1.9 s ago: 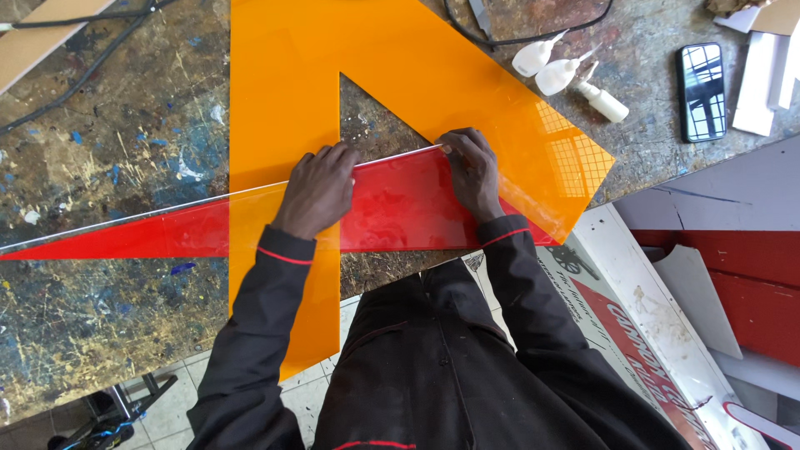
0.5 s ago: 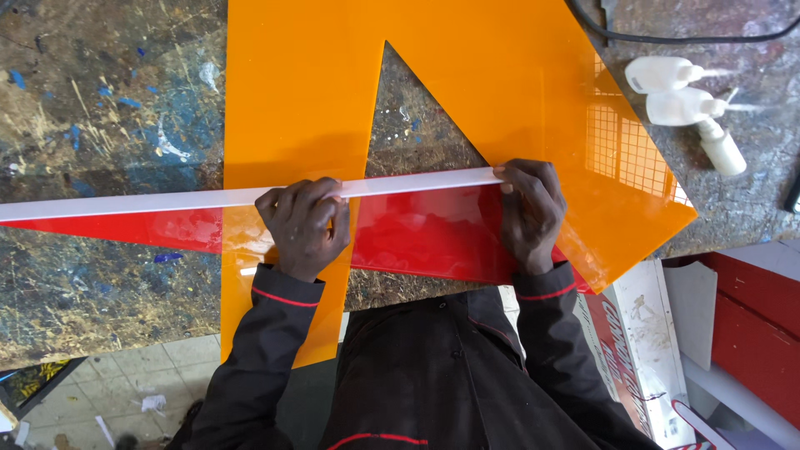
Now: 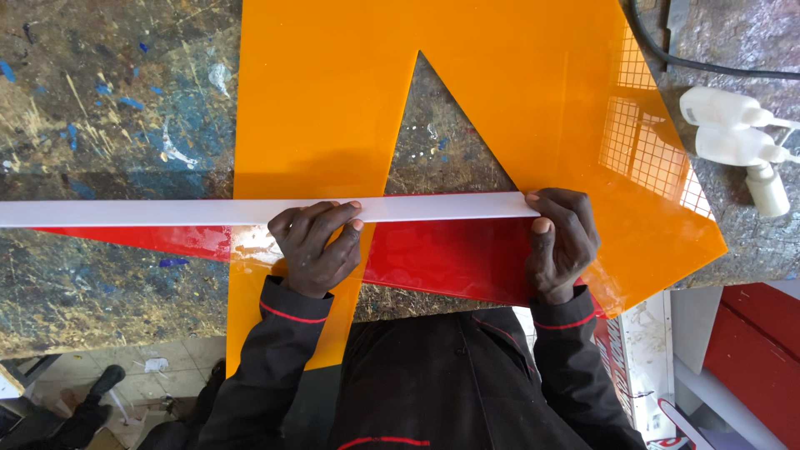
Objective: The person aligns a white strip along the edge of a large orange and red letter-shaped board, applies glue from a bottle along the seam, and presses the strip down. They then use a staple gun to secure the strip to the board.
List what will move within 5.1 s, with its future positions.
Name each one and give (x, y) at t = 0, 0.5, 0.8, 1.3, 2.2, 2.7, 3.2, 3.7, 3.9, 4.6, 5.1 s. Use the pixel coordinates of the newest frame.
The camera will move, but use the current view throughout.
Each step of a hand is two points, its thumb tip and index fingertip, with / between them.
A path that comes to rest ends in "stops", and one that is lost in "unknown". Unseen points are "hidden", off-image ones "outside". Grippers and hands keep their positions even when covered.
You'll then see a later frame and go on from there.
long white plastic strip: (256, 212) (262, 210) (261, 210) (261, 210) (266, 231) (255, 230) (249, 216) (260, 215) (264, 215) stops
white glue bottle with nozzle: (721, 108) (721, 108) (721, 108) (721, 108) (721, 108) (737, 169) (447, 274) (445, 251) stops
left hand: (358, 219)/(362, 226) (355, 222)/(365, 227) (355, 221)/(363, 225) (362, 215)/(364, 224) (359, 206)/(359, 227) (356, 210)/(359, 222) (361, 201)/(359, 216) (362, 204)/(361, 222) (358, 212)/(360, 228) (360, 219)/(364, 227) (354, 212)/(366, 224)
right hand: (546, 220)/(529, 197) (549, 221)/(530, 199) (548, 218)/(530, 198) (557, 223)/(536, 197) (741, 204)/(772, 184) (708, 171)/(737, 174) (443, 278)/(448, 255) (432, 258)/(452, 241) (440, 254)/(454, 238) stops

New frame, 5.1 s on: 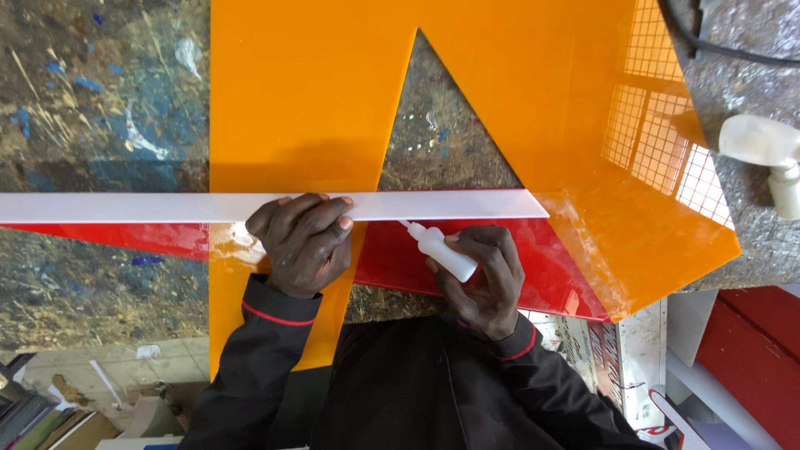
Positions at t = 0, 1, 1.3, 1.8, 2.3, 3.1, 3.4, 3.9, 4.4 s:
long white plastic strip: (244, 207) (242, 210) (243, 211) (243, 211) (242, 209) (222, 220) (225, 219) (242, 226) (242, 226)
white glue bottle with nozzle: (444, 252) (430, 255) (433, 253) (439, 251) (473, 265) (560, 122) stops
right hand: (435, 258)/(450, 239) (419, 260)/(440, 256) (423, 257)/(444, 253) (424, 257)/(448, 248) (459, 272)/(486, 263) (544, 140)/(562, 116) (568, 156)/(626, 113) (633, 233)/(638, 221) (749, 182)/outside

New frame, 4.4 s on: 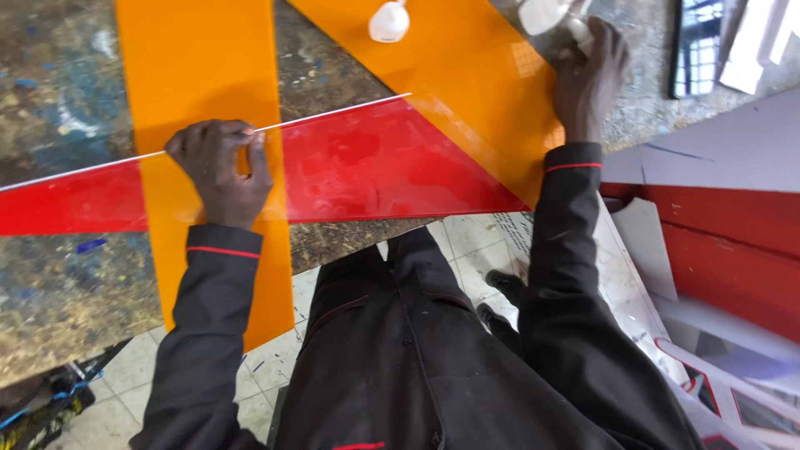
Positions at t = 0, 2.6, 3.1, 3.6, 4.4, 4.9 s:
long white plastic strip: (162, 154) (115, 165) (85, 173) (98, 168) (92, 173) (87, 166)

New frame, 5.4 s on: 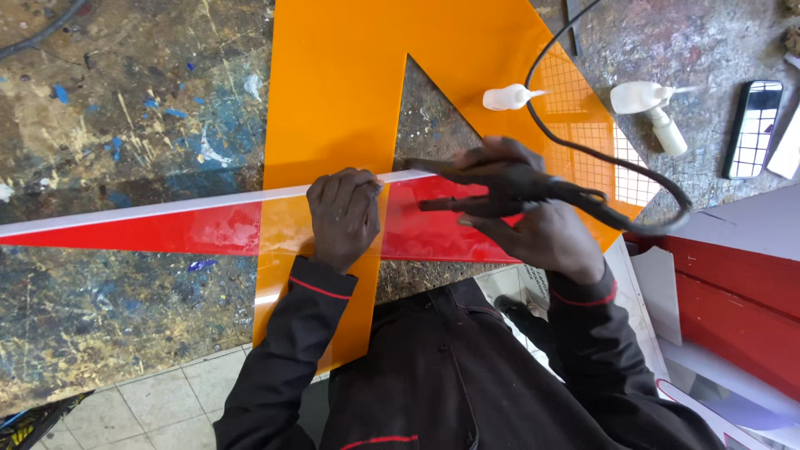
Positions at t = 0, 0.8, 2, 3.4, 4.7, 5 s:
long white plastic strip: (244, 198) (270, 190) (270, 189) (264, 193) (257, 190) (255, 192)
black corded clamp tool: (502, 188) (472, 187) (458, 210) (454, 214) (440, 193) (442, 199)
right hand: (459, 215)/(458, 198) (461, 190)/(453, 167) (422, 195)/(434, 184) (407, 209)/(428, 186) (418, 193)/(419, 167) (411, 195)/(418, 168)

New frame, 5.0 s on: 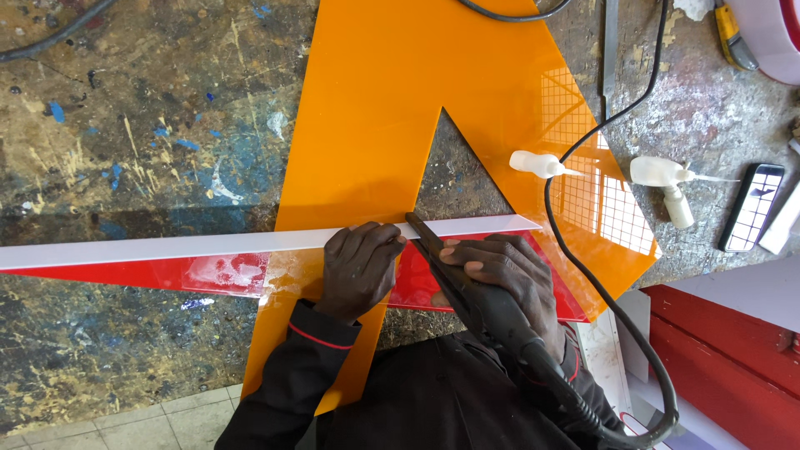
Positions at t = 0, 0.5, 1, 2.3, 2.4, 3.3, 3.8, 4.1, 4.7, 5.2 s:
long white plastic strip: (269, 241) (262, 243) (249, 248) (202, 247) (201, 246) (198, 249) (211, 254) (233, 269) (227, 274) (221, 266)
black corded clamp tool: (485, 304) (479, 299) (474, 292) (462, 247) (463, 250) (463, 239) (462, 232) (454, 225) (455, 227) (460, 230)
left hand: (396, 236)/(405, 240) (404, 239)/(409, 228) (418, 240)/(415, 212) (413, 230)/(403, 208) (410, 230)/(405, 209) (401, 232)/(415, 202) (390, 231)/(413, 207) (386, 243)/(403, 221) (390, 253)/(403, 239) (388, 248)/(403, 233)
right hand: (450, 291)/(463, 268) (434, 287)/(464, 270) (438, 299)/(449, 283) (440, 278)/(464, 246) (439, 283)/(463, 249) (443, 263)/(459, 254) (440, 259)/(459, 240) (435, 261)/(458, 218) (429, 257)/(457, 238) (426, 261)/(458, 247)

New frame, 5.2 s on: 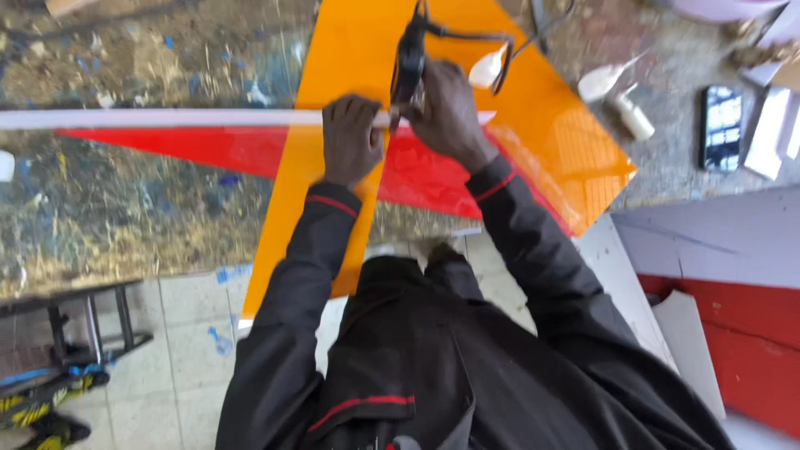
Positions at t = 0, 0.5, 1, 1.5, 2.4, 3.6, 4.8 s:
long white plastic strip: (250, 117) (245, 117) (244, 117) (240, 111) (237, 105) (243, 107) (236, 128)
left hand: (373, 131)/(381, 109) (369, 125)/(379, 102) (357, 121)/(372, 102) (351, 120)/(367, 101) (350, 114)/(361, 104) (346, 124)/(359, 104) (400, 204)/(380, 150)
right hand: (391, 102)/(410, 80) (402, 105)/(408, 75) (391, 106)/(411, 78) (391, 105)/(410, 81) (392, 103)/(411, 81) (390, 105)/(411, 86) (396, 112)/(409, 97)

